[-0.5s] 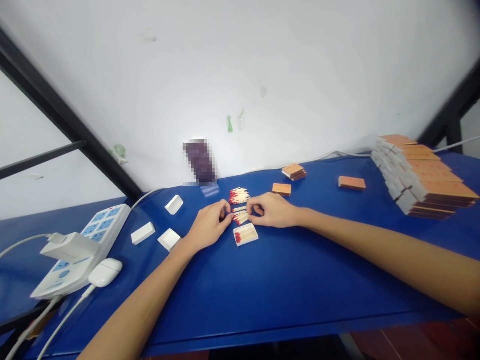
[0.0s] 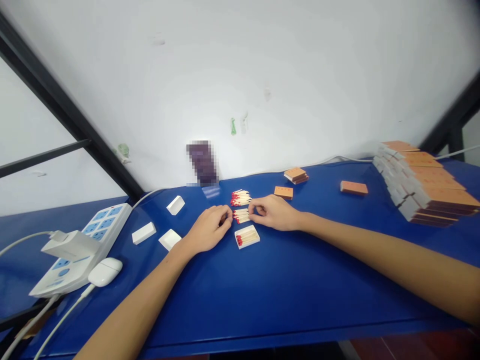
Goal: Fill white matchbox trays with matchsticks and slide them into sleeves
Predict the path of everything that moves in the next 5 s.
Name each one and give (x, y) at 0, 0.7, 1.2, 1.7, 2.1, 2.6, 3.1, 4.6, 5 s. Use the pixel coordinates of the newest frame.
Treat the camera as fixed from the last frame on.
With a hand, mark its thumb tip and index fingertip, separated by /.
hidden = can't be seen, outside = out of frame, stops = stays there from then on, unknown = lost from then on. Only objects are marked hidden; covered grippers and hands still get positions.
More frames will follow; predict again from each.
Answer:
right hand: (252, 217)/(255, 218) (250, 221)/(249, 223) (252, 224)/(250, 224) (254, 224)/(250, 225) (252, 223)/(247, 224) (252, 223)/(244, 221) (252, 222)/(243, 217) stops

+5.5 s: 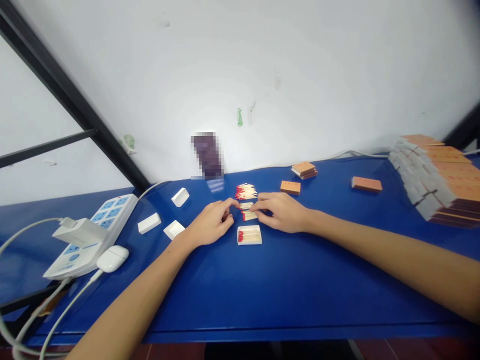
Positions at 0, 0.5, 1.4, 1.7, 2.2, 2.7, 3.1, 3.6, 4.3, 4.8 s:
left hand: (231, 216)/(241, 210) (232, 215)/(241, 209) (233, 214)/(241, 209) (234, 215)/(241, 211) (238, 214)/(243, 207) (241, 216)/(246, 214) (245, 217)/(242, 216) (244, 215)/(241, 216) (245, 215)/(239, 217) (242, 215)/(239, 220)

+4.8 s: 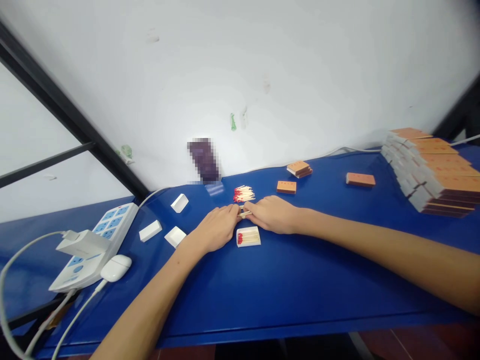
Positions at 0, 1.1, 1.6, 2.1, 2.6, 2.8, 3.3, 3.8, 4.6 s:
white matchbox tray: (248, 237) (248, 237) (249, 234) (254, 227) (260, 227) stops
bunch of red-tipped matchsticks: (244, 214) (244, 230) (247, 231) (254, 226) (260, 225) (260, 226) (260, 226) stops
left hand: (240, 218)/(238, 222) (243, 242)/(239, 233) (247, 244)/(235, 235) (248, 244)/(236, 224) (243, 229)/(237, 223) (243, 229)/(237, 224) (250, 237)/(246, 222) (252, 238)/(250, 228) (251, 239)/(251, 225)
right hand: (247, 216)/(250, 214) (249, 239)/(248, 228) (255, 233)/(260, 235) (258, 238)/(257, 230) (263, 235)/(259, 226) (264, 235)/(260, 227) (264, 228)/(260, 225) (260, 226)/(259, 227) (254, 219)/(258, 224)

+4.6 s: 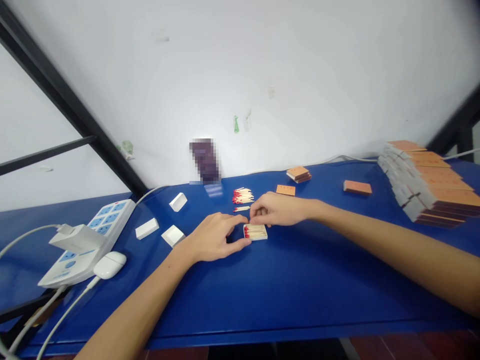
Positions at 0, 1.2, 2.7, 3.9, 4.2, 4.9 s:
left hand: (249, 241)/(249, 226) (229, 215)/(235, 208) (233, 216)/(239, 210) (235, 216)/(239, 210) (238, 217)/(240, 213) (241, 217)/(240, 219)
right hand: (253, 221)/(256, 226) (256, 207)/(249, 204) (254, 204)/(255, 206) (251, 211)/(248, 211) (251, 212)/(249, 212) (254, 215)/(254, 217)

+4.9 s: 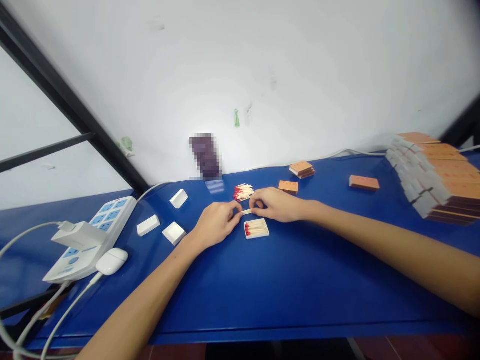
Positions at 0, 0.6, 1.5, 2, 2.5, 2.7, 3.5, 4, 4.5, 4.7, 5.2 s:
white matchbox tray: (257, 229) (257, 229) (256, 231) (257, 231) (257, 232) (257, 233) (256, 232) (247, 215) stops
small bunch of red-tipped matchsticks: (247, 212) (246, 214) (254, 226) (256, 227) (256, 230) (256, 230) (256, 230) hidden hidden hidden hidden
orange matchbox sleeve: (288, 186) (288, 186) (288, 186) (288, 186) (288, 186) (288, 186) (288, 186) (278, 205) (266, 209) stops
left hand: (242, 214)/(241, 216) (245, 212)/(239, 217) (253, 230)/(248, 228) (251, 241)/(249, 228) (253, 242)/(249, 231) (253, 242)/(247, 231) (254, 243)/(247, 230) (250, 225)/(239, 217) (249, 228)/(242, 219) (250, 227)/(251, 207) (249, 227)/(257, 218)
right hand: (255, 212)/(255, 213) (252, 214)/(257, 215) (268, 232)/(270, 234) (267, 229)/(268, 234) (270, 234)/(267, 235) (268, 234)/(267, 234) (259, 228)/(267, 226) (285, 211)/(280, 202) (271, 219)/(269, 207) stops

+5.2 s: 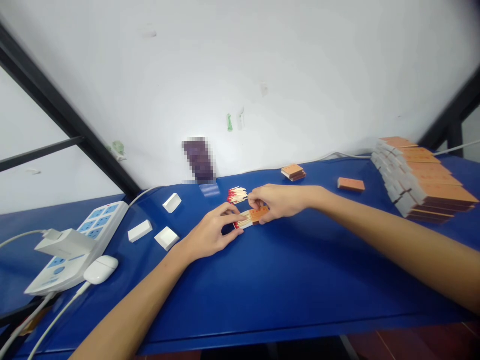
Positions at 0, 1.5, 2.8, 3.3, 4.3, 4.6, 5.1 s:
orange matchbox sleeve: (259, 213) (248, 226) (354, 180) stops
white matchbox tray: (172, 203) (172, 203) (172, 203) (170, 200) (237, 233) (243, 239) (244, 241)
orange matchbox sleeve: (293, 170) (293, 170) (293, 170) (289, 172) (280, 191) (297, 194) (297, 194)
left hand: (241, 230)/(250, 222) (248, 239)/(247, 221) (211, 200)/(213, 203) (176, 200)/(174, 194) (241, 236)/(243, 222) (247, 252)/(250, 228) (223, 212)/(227, 205)
right hand: (264, 224)/(263, 211) (259, 231)/(253, 223) (333, 173)/(327, 160) (299, 181)/(286, 177) (277, 206)/(269, 194) (278, 210)/(262, 189) (248, 210)/(245, 205)

